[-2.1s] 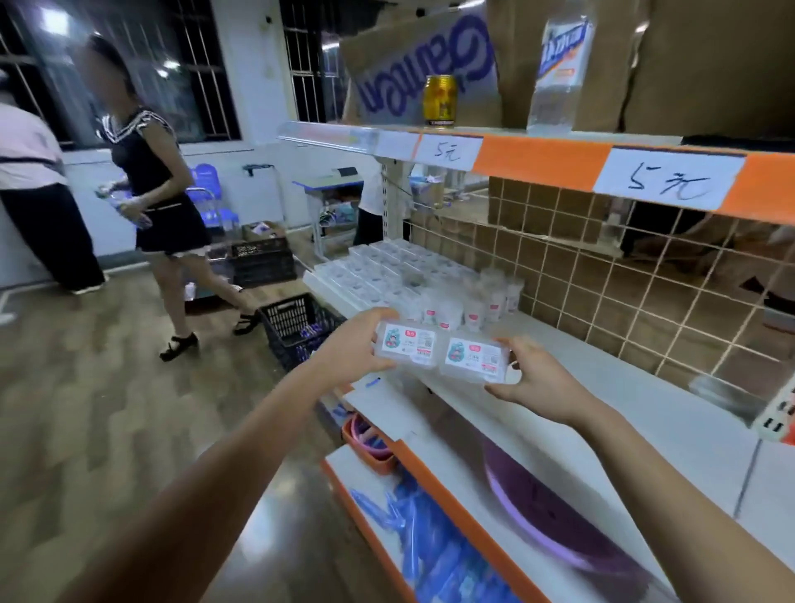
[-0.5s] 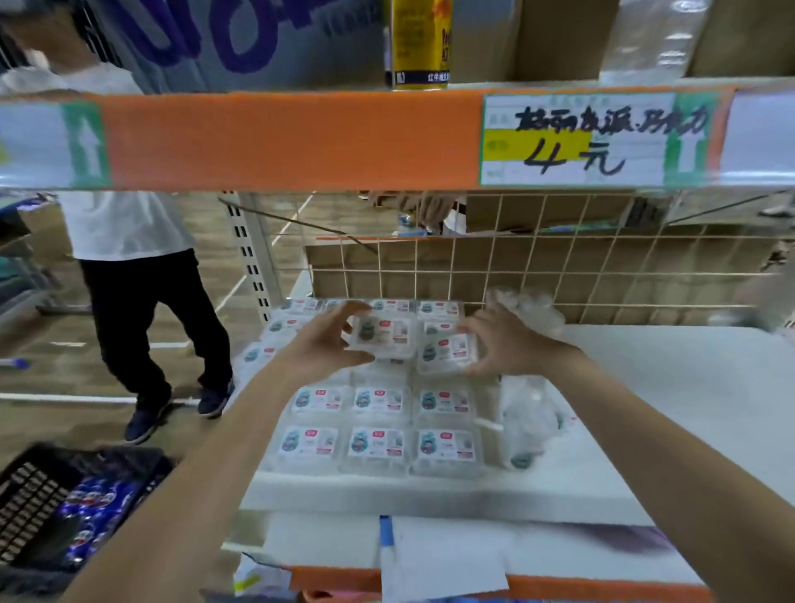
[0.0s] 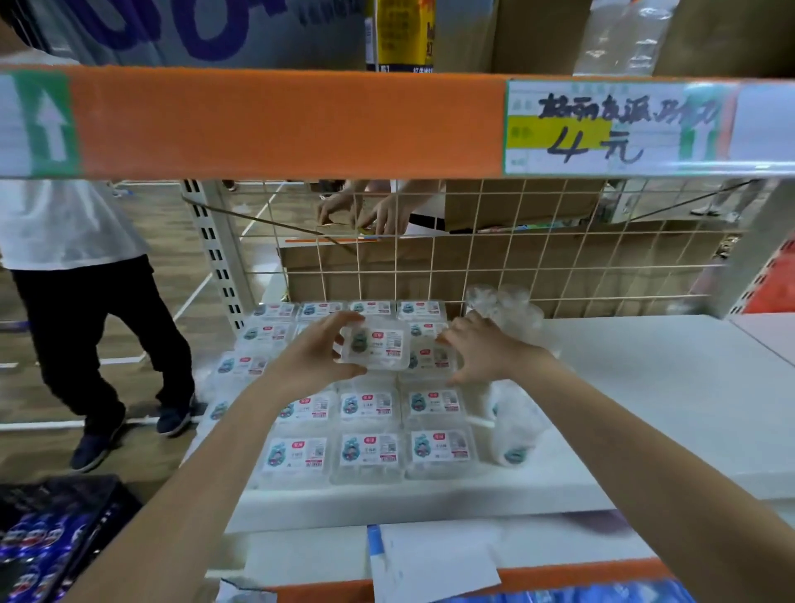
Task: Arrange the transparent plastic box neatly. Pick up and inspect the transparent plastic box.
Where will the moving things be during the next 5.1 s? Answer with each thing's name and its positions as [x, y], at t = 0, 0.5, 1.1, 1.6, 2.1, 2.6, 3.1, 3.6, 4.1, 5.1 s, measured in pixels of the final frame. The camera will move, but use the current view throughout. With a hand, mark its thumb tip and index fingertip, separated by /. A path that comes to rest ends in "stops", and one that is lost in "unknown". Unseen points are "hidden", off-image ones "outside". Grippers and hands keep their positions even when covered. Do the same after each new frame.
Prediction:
transparent plastic box with label: [375, 346] [378, 356] [424, 397] [436, 397] stops
left hand: [365, 367]/[364, 317] [368, 375]/[369, 326] [421, 415]/[412, 358] [429, 413]/[415, 366] [466, 344]/[451, 321] [723, 355]/[690, 334] outside outside outside outside
right hand: [436, 378]/[436, 331] [436, 381]/[435, 335] [449, 365]/[443, 328] [452, 356]/[446, 338] [483, 341]/[475, 327] [742, 366]/[735, 334] outside outside outside outside

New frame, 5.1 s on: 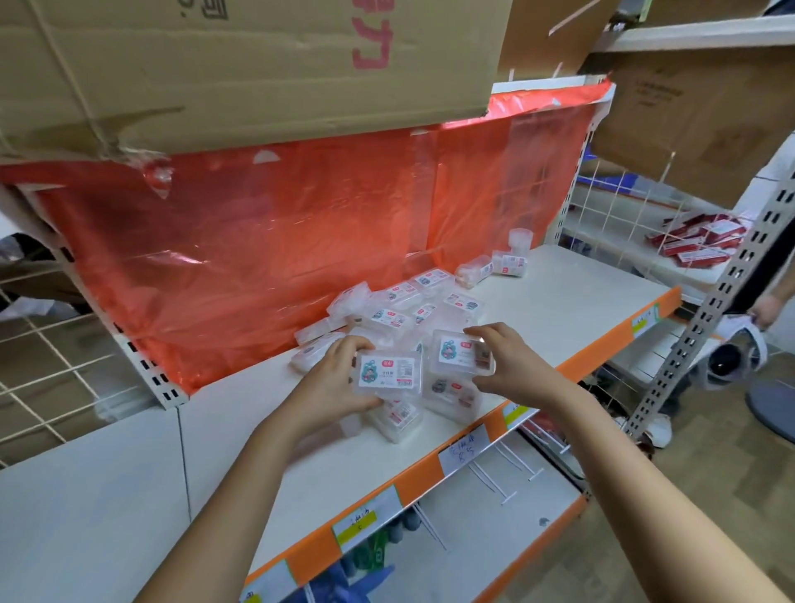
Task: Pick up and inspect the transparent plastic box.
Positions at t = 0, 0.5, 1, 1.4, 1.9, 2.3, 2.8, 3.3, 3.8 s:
transparent plastic box with label: [388, 373] [372, 372] [270, 408] outside hidden hidden hidden hidden hidden
transparent plastic box with label: [461, 353] [439, 364] [342, 373] [93, 500] hidden hidden hidden hidden hidden
left hand: [385, 396]/[376, 348] [370, 393]/[356, 342] [276, 429]/[249, 389] outside unknown
right hand: [473, 377]/[465, 326] [455, 388]/[441, 336] [360, 393]/[343, 348] [134, 517]/[85, 464] unknown

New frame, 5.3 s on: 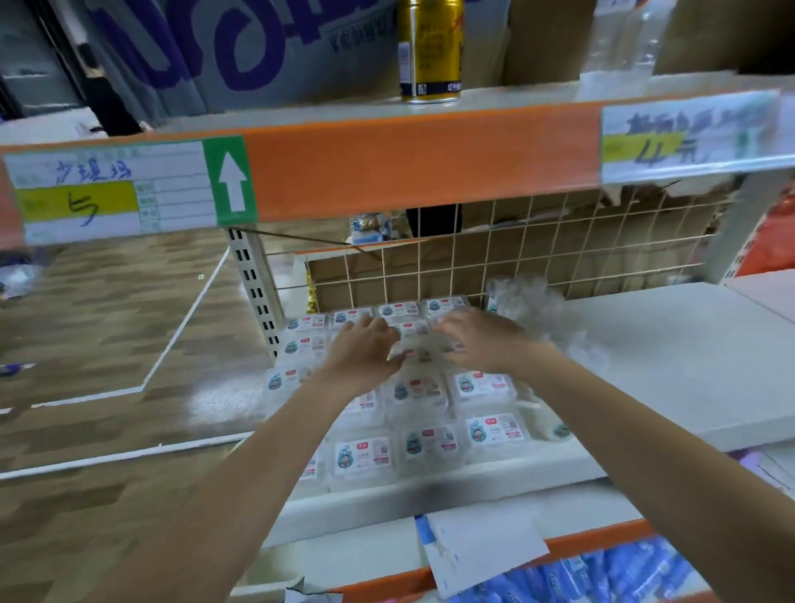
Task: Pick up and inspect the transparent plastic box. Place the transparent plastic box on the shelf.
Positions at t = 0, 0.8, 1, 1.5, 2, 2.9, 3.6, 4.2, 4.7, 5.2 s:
left hand: [408, 350]/[400, 334] outside/[780, 292] outside outside outside outside outside outside outside outside
right hand: [439, 352]/[434, 325] outside outside outside outside outside outside outside outside outside

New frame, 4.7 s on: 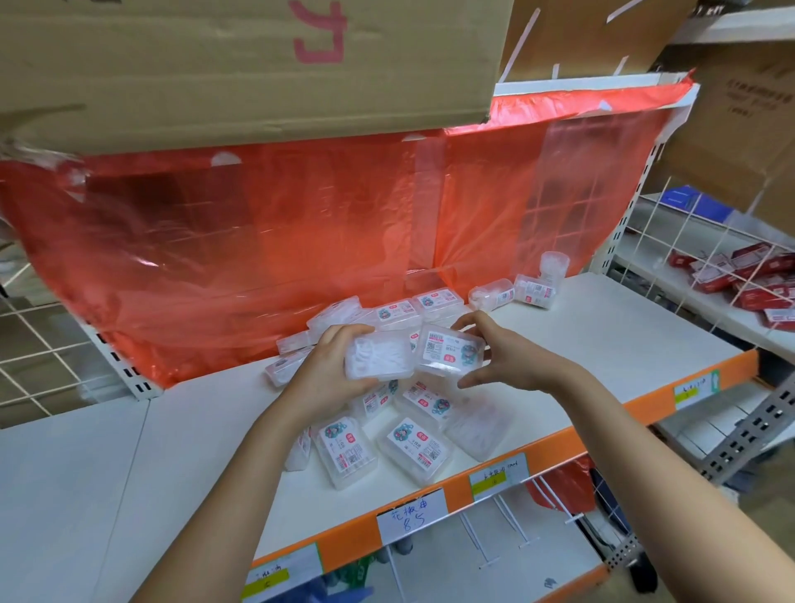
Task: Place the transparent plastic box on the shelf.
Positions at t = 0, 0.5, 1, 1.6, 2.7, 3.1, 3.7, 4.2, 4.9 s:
transparent plastic box with label: [380, 356] [382, 357] [376, 359] [373, 362] [337, 358] [340, 346] [264, 364] outside hidden
transparent plastic box with label: [450, 352] [443, 342] [444, 333] [440, 337] [411, 335] [393, 329] [342, 328] [96, 445] outside
left hand: [377, 379]/[372, 326] [379, 379]/[374, 327] [374, 381]/[368, 327] [367, 377]/[365, 342] [333, 354]/[331, 332] [332, 343]/[333, 327] [284, 389]/[251, 350] [5, 582]/outside unknown
right hand: [457, 381]/[454, 332] [443, 349]/[445, 331] [437, 342]/[451, 301] [435, 370]/[451, 316] [400, 369]/[415, 314] [390, 358]/[397, 309] [348, 361]/[342, 315] [123, 473]/[85, 419] outside

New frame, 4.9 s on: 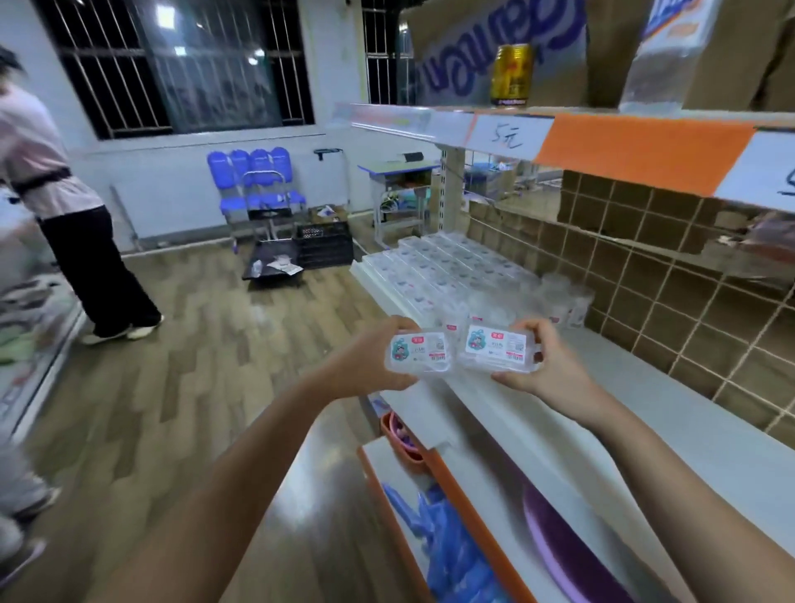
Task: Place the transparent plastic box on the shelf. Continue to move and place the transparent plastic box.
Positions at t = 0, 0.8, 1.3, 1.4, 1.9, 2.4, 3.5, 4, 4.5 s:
transparent plastic box with label: [419, 352] [367, 237] [386, 239] [390, 243] [398, 250] [396, 249] hidden hidden hidden
transparent plastic box with label: [498, 347] [407, 238] [403, 238] [402, 242] [382, 255] [375, 258] [377, 255] hidden hidden
left hand: [414, 381]/[417, 333] [360, 248]/[370, 224] [376, 247]/[394, 230] [379, 250]/[398, 234] [386, 256]/[406, 240] [384, 250]/[401, 238] [420, 241]/[436, 239] [510, 310]/[533, 314] [697, 585]/[760, 581]
right hand: [492, 376]/[510, 330] [399, 251]/[415, 225] [391, 243]/[416, 229] [391, 247]/[416, 232] [372, 260]/[394, 248] [365, 262]/[388, 250] [411, 249]/[428, 239] [520, 321]/[559, 316] outside

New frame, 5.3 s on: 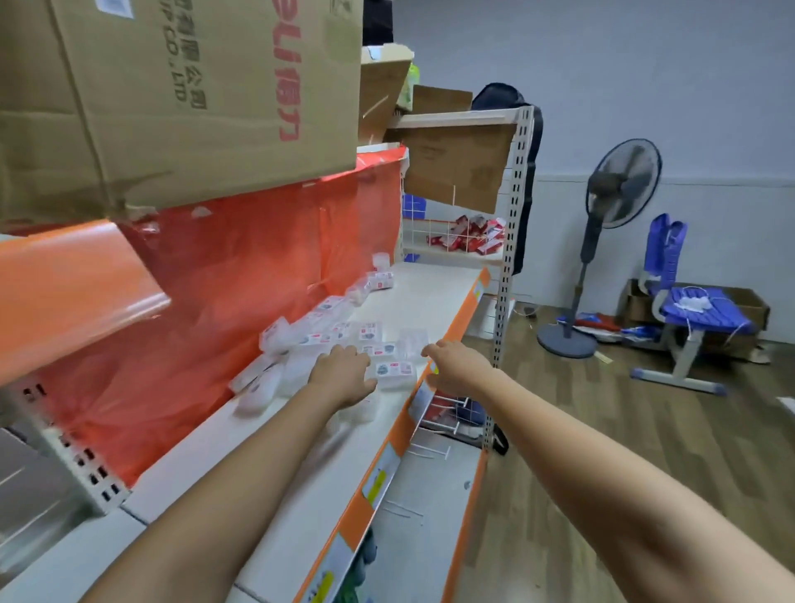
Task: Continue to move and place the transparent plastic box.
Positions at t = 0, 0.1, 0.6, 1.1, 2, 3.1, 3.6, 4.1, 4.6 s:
transparent plastic box with label: [378, 352] [378, 352] [378, 352] [381, 354] [368, 337] [384, 336] [375, 335] [342, 350] [225, 515]
transparent plastic box with label: [412, 344] [412, 344] [412, 344] [408, 334] [409, 312] [419, 307] [415, 312] [395, 310] [305, 419]
left hand: [374, 376]/[364, 360] [370, 368]/[364, 351] [367, 354]/[370, 339] [358, 342]/[371, 338] [368, 351]/[349, 321] [375, 320]/[364, 323] [389, 336]/[359, 326] [362, 369]/[320, 345] [254, 559]/[172, 512]
right hand: [430, 371]/[424, 348] [425, 365]/[419, 342] [411, 350]/[395, 329] [401, 344]/[388, 326] [405, 300]/[398, 315] [422, 330]/[405, 299] [414, 338]/[406, 305] [396, 334]/[385, 303] [323, 448]/[291, 409]

